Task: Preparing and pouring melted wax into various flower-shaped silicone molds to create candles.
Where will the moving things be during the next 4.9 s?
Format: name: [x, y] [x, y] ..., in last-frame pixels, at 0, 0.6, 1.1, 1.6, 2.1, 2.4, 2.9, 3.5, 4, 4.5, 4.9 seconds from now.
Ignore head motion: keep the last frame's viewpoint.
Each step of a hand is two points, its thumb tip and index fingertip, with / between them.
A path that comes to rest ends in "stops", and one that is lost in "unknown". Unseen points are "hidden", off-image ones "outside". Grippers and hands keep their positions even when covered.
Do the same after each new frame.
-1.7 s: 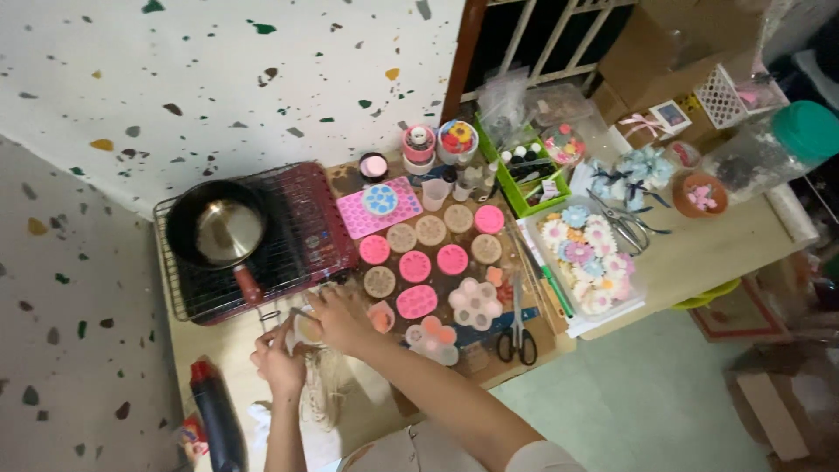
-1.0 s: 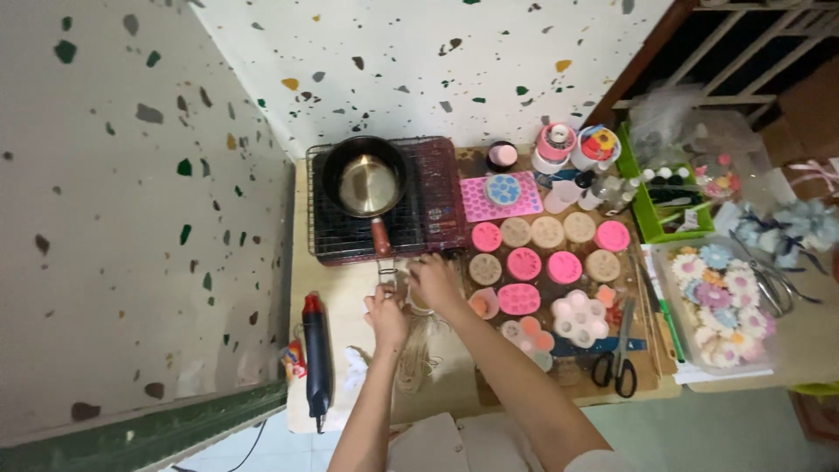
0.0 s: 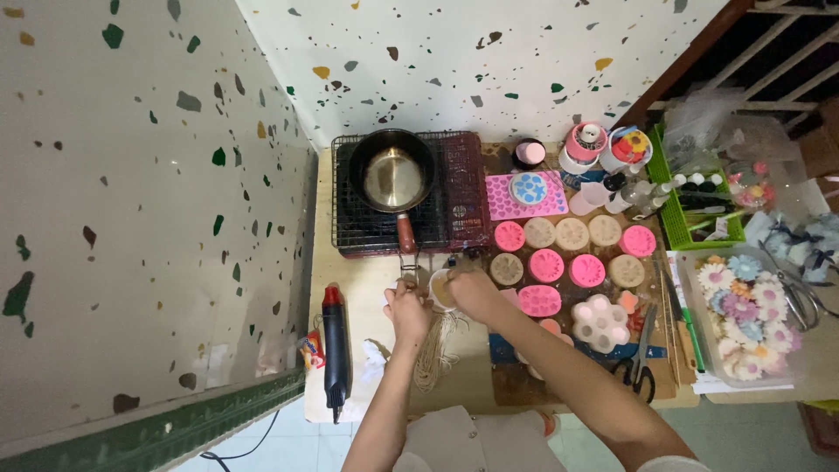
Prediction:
left hand: [426, 307]/[427, 296] [428, 307]/[427, 297] [428, 307]/[428, 297] [434, 310]/[431, 279] stops

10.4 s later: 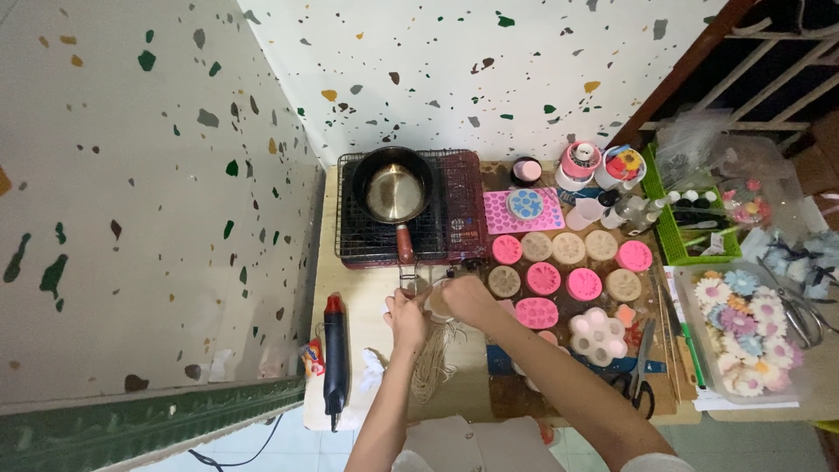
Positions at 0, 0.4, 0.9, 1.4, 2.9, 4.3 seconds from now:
small metal stirring spoon: hidden hidden hidden hidden [453, 295] [538, 319]
right hand: [444, 302]/[451, 299] [442, 301]/[447, 297] [440, 303]/[447, 300] [441, 300]/[445, 296] [459, 309]/[460, 305] [569, 340]/[570, 338]

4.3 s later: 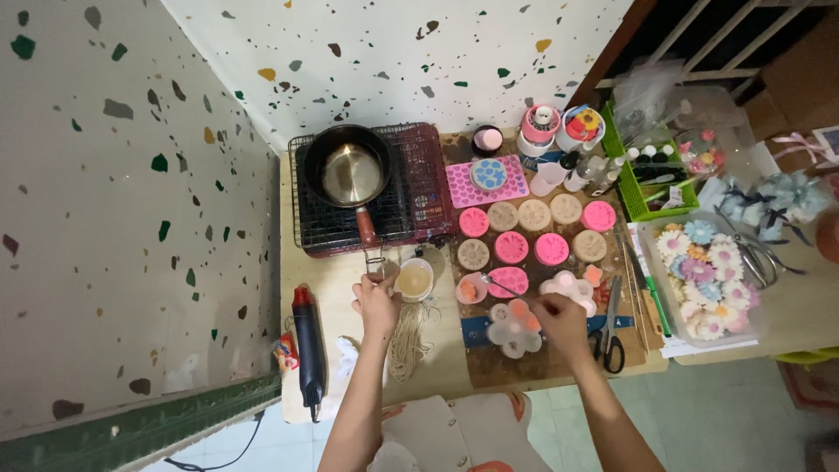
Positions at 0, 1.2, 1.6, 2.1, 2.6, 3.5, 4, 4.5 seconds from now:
white plastic pouring cup of yellowish wax: [413, 281] [414, 281] [412, 281] [412, 280] [447, 302] [513, 364] [499, 341] [496, 335]
left hand: [397, 301]/[397, 273] [392, 311]/[387, 287] [378, 337]/[377, 314] [380, 353]/[379, 330] [417, 320]/[413, 298] [482, 339]/[490, 339] [472, 333]/[479, 332] [474, 334]/[479, 340]
right hand: [534, 304]/[535, 302] [414, 293]/[422, 261] [394, 299]/[415, 272] [395, 298]/[413, 274] [419, 318]/[454, 278] [483, 382]/[507, 336] [475, 353]/[503, 330] [477, 354]/[505, 327]

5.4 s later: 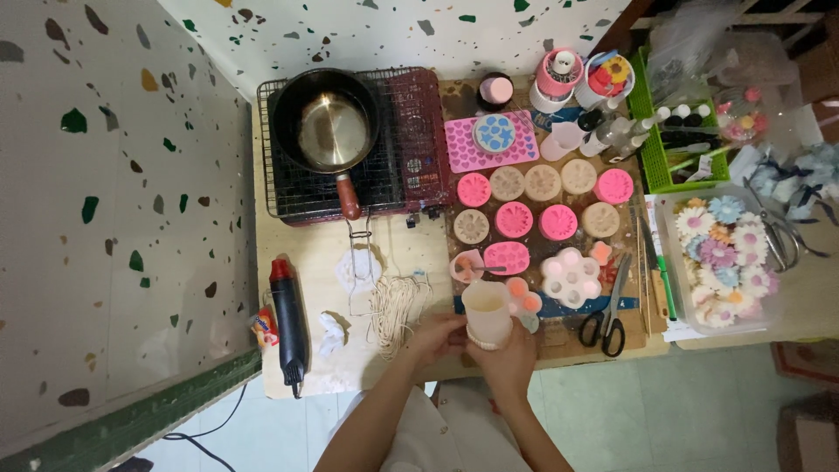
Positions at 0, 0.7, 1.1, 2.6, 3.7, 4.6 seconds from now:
white plastic pouring cup of yellowish wax: [488, 313] [488, 313] [488, 313] [405, 270] [404, 261] [404, 261]
small metal stirring spoon: [485, 269] [485, 269] [485, 269] [485, 269] [477, 268] [467, 263]
left hand: [467, 315]/[475, 323] [469, 316]/[479, 324] [469, 317]/[480, 324] [396, 341]/[376, 318] [459, 290]/[447, 255] [460, 277]/[461, 254]
right hand: [469, 343]/[496, 322] [472, 344]/[501, 324] [472, 344]/[501, 323] [379, 291]/[402, 266] [478, 273]/[478, 263] [465, 272]/[467, 266]

